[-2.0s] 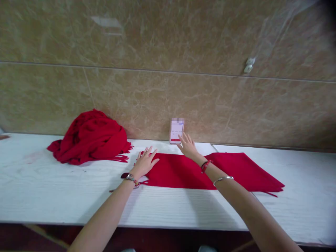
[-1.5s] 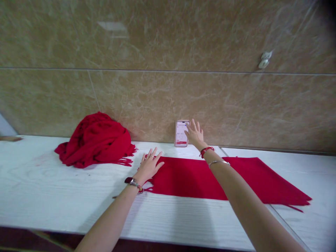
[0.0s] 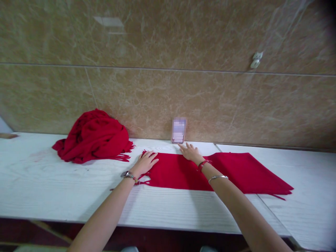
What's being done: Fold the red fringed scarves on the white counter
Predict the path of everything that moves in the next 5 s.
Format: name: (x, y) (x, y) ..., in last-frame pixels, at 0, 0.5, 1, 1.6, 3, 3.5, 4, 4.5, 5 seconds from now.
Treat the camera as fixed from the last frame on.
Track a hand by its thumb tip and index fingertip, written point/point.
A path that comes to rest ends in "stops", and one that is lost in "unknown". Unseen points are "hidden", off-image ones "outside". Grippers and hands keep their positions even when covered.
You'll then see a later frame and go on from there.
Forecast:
left hand: (157, 159)/(157, 154) (155, 162)/(158, 156) (146, 175)/(150, 173) (140, 172)/(143, 176) (165, 165)/(166, 157) (153, 160)/(154, 154) (158, 161)/(159, 155) (149, 175)/(153, 174) (144, 179)/(152, 179)
right hand: (181, 149)/(179, 143) (170, 165)/(170, 155) (165, 171)/(161, 159) (163, 176)/(158, 168) (171, 168)/(170, 158) unknown

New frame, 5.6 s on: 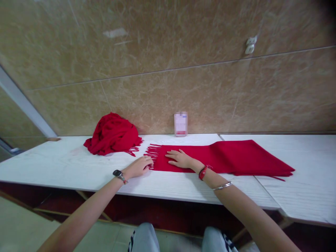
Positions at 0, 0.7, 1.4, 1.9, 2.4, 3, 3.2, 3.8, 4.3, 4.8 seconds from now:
red fringed scarf: (214, 157) (214, 157) (214, 157) (214, 157) (214, 157) (214, 157) (214, 157) (207, 153) (208, 152) (247, 145)
left hand: (147, 166)/(152, 168) (158, 162)/(164, 156) (172, 149)/(174, 145) (174, 151)/(176, 146) (174, 152)/(175, 147) (176, 150)/(178, 145) (185, 145)/(186, 144) (188, 145)/(187, 146) (190, 141)/(189, 141) (235, 116)/(235, 115)
right hand: (168, 162)/(164, 156) (170, 159)/(168, 152) (178, 152)/(178, 146) (193, 149)/(194, 144) (181, 154)/(180, 147) (192, 172)/(189, 160) (196, 170)/(190, 168) (195, 166)/(194, 166) (197, 163)/(195, 163) (281, 145)/(263, 132)

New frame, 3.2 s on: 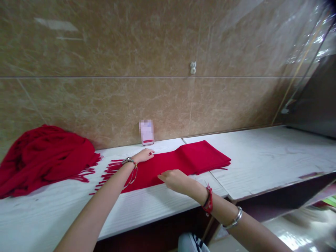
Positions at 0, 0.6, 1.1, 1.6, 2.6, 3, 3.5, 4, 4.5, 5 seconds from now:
red fringed scarf: (171, 163) (172, 162) (172, 161) (199, 148) (204, 156) (201, 155) (150, 168) (130, 171) stops
left hand: (153, 156)/(155, 154) (156, 155)/(156, 156) (158, 151)/(157, 151) (191, 123)/(191, 123) (203, 139)/(202, 138) (204, 155)/(200, 148) (153, 167)/(153, 156) (130, 167)/(130, 158) (129, 169)/(130, 160) (128, 170)/(127, 160)
right hand: (165, 181)/(159, 181) (164, 178)/(163, 178) (165, 174)/(164, 174) (222, 144)/(210, 135) (230, 158)/(218, 150) (212, 150)/(209, 144) (158, 158)/(158, 149) (139, 166)/(139, 159) (130, 174)/(136, 160) (137, 165)/(144, 154)

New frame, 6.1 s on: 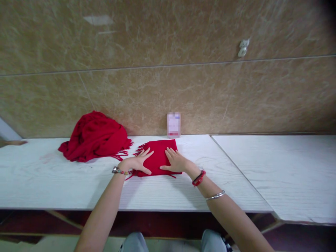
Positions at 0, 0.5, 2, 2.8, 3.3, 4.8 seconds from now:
left hand: (150, 176)/(153, 153) (157, 149)/(158, 142) (136, 147)/(136, 142) (142, 145)/(143, 143) (144, 148)/(144, 148) unknown
right hand: (158, 168)/(165, 151) (162, 152)/(167, 141) (147, 170)/(145, 162) (156, 154)/(152, 151) (152, 162)/(150, 162) (207, 154)/(201, 153)

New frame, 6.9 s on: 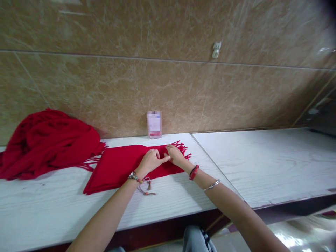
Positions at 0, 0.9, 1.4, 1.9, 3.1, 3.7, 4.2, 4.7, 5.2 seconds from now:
left hand: (167, 157)/(158, 160) (163, 155)/(157, 159) (162, 161)/(159, 156) (165, 170)/(163, 164) (163, 166)/(165, 166) (155, 168)/(164, 168) (159, 164)/(163, 167) (158, 162)/(165, 164) (158, 163)/(162, 163)
right hand: (164, 154)/(164, 153) (163, 159)/(161, 150) (167, 154)/(165, 145) (176, 159)/(171, 150) (177, 163)/(171, 164) (178, 163)/(175, 164) (176, 174)/(171, 170) (174, 163)/(174, 164) (174, 163)/(174, 164)

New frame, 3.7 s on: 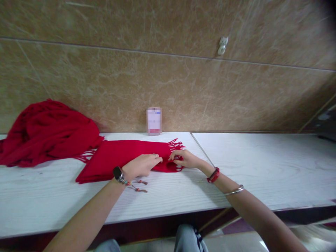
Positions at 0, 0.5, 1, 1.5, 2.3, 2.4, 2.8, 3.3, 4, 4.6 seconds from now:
left hand: (150, 165)/(160, 165) (155, 161)/(159, 164) (155, 159)/(161, 161) (154, 160)/(159, 160) (161, 160)/(163, 161) (160, 159)/(163, 161) (161, 159)/(164, 160) (153, 161)/(159, 162) (149, 162)/(162, 162) (161, 166)/(163, 169)
right hand: (175, 162)/(171, 162) (172, 172)/(167, 167) (170, 161)/(171, 162) (170, 161)/(171, 162) (174, 158)/(169, 158) (172, 161)/(167, 157) (170, 158)/(168, 159) (170, 163)/(169, 165) (171, 158)/(168, 159) (168, 170)/(169, 173)

